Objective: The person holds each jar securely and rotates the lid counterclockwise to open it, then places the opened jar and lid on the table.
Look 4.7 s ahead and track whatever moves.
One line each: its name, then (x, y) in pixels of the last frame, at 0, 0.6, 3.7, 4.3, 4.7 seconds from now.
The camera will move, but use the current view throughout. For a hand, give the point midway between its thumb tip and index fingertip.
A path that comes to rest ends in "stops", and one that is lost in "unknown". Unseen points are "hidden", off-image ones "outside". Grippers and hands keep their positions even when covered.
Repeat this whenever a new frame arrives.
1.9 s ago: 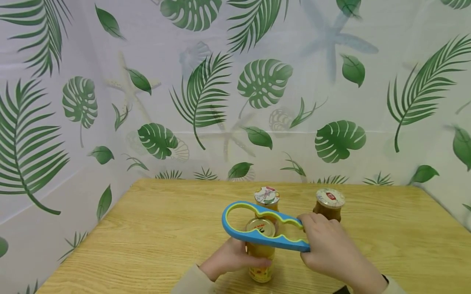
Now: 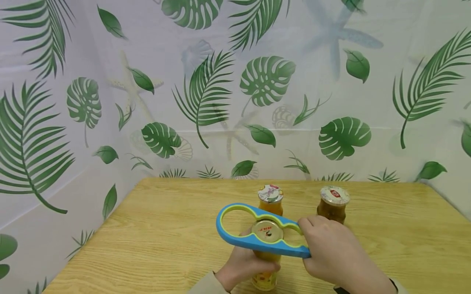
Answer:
blue and green jar opener: (265, 231) (265, 232) (267, 251) (276, 228) (278, 226)
slim jar of yellow fruit: (266, 266) (265, 268) (270, 277) (252, 257) (224, 228)
small gold metal lid: (267, 232) (267, 232) (271, 249) (280, 228) (280, 227)
left hand: (283, 238) (282, 238) (284, 260) (270, 238) (243, 213)
right hand: (306, 234) (306, 235) (307, 238) (314, 229) (316, 228)

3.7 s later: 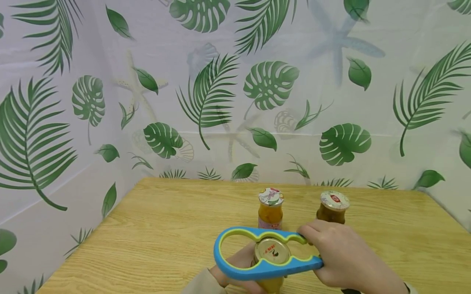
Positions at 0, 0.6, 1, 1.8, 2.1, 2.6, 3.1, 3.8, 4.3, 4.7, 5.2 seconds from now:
blue and green jar opener: (268, 253) (277, 231) (279, 229) (261, 240) (259, 233) (249, 241) (216, 246) (215, 263) stops
slim jar of yellow fruit: (271, 279) (252, 259) (225, 229) (220, 213) stops
small gold metal lid: (272, 252) (281, 231) (282, 229) (264, 239) (262, 233) (235, 239) (208, 245) (203, 257) (205, 257) (209, 261) (220, 255)
left hand: (284, 263) (271, 240) (244, 215) (234, 202) (234, 197) (228, 197) (194, 202) (199, 210) (202, 214) stops
right hand: (308, 241) (315, 232) (317, 232) (299, 240) (295, 238) (282, 247) (243, 255) (236, 264) stops

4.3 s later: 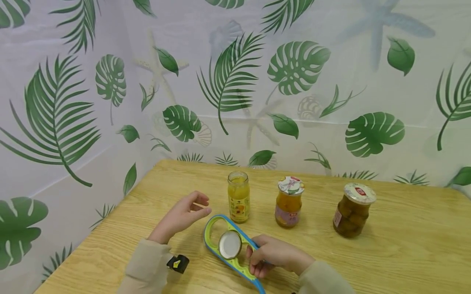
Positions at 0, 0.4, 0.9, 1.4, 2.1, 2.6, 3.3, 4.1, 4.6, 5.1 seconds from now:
blue and green jar opener: (235, 250) (235, 249) (234, 250) (250, 234) (333, 204) (371, 202) (371, 197) (351, 192) (331, 202) (323, 211)
small gold metal lid: (230, 244) (234, 248) (247, 243) stops
orange fruit jar with purple label: (288, 207) (288, 207) (288, 207) (288, 207) (288, 207) (288, 207) (290, 210) (286, 238) stops
white lid with colorful print: (291, 185) (291, 185) (291, 185) (291, 185) (291, 185) (291, 185) (289, 189) (285, 215) stops
left hand: (221, 201) (222, 202) (222, 203) (217, 194) (260, 204) (285, 193) (294, 193) (294, 217) (295, 226) (296, 222)
right hand: (255, 252) (256, 251) (256, 252) (274, 235) (347, 215) (385, 214) (388, 212) (379, 211) (359, 207) (350, 214)

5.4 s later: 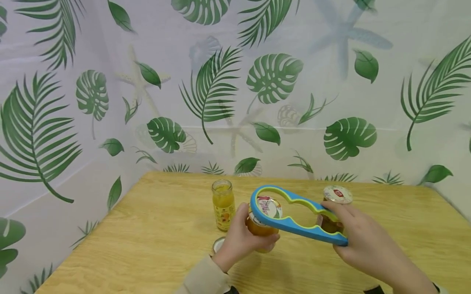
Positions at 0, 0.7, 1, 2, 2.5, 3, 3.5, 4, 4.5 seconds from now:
blue and green jar opener: (299, 216) (296, 223) (296, 223) (291, 226) (297, 231) (299, 237) (298, 239) (298, 235) (298, 233)
orange fruit jar with purple label: (263, 230) (263, 239) (263, 240) (259, 245) (264, 254) (265, 263) (264, 266) (265, 264) (265, 262)
white lid with colorful print: (266, 208) (266, 213) (265, 214) (261, 216) (266, 224) (267, 233) (267, 235) (267, 230) (269, 228)
left hand: (275, 214) (281, 217) (280, 219) (276, 221) (279, 225) (279, 233) (278, 237) (279, 236) (278, 232)
right hand: (326, 216) (323, 222) (322, 224) (317, 227) (323, 227) stops

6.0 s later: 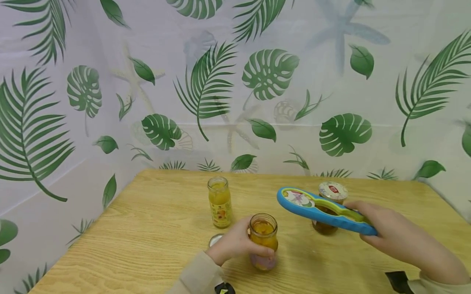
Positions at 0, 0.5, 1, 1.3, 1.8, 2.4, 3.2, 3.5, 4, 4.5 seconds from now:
blue and green jar opener: (326, 212) (343, 212) (349, 222) (333, 229) (306, 245) (300, 256) (300, 258) (303, 253) (316, 227) (336, 210)
orange fruit jar with purple label: (263, 242) (267, 229) (272, 209) stops
white lid with colorful print: (297, 198) (312, 195) (299, 212) (291, 222) (278, 240) (268, 244) (287, 249) stops
left hand: (277, 229) (276, 217) (281, 199) (280, 198) (263, 211) (253, 231) (254, 233) (255, 234) (267, 231) (301, 218)
right hand: (348, 214) (362, 219) (367, 226) (355, 235) (328, 252) (320, 257) (317, 256) (321, 254) (341, 238) (358, 222)

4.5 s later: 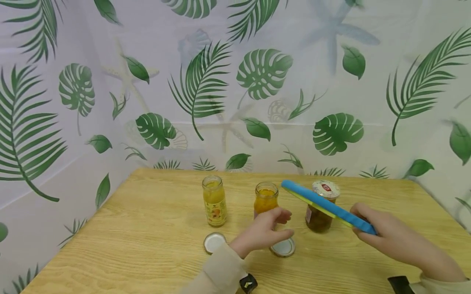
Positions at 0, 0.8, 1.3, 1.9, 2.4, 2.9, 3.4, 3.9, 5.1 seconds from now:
blue and green jar opener: (328, 207) (342, 197) (342, 199) (343, 199) (342, 199) (335, 202) (324, 206) (323, 207) (302, 221)
brown fruit jar with white lid: (322, 207) (323, 208) (322, 210) (328, 223) (323, 245) (291, 256) (284, 256) (281, 245) (272, 231)
left hand: (295, 216) (324, 196) (326, 196) (335, 211) (331, 234) (300, 241) (296, 244) (294, 232) (287, 219)
right hand: (350, 219) (363, 210) (365, 210) (365, 211) (365, 211) (358, 212) (348, 210) (348, 214) (330, 221)

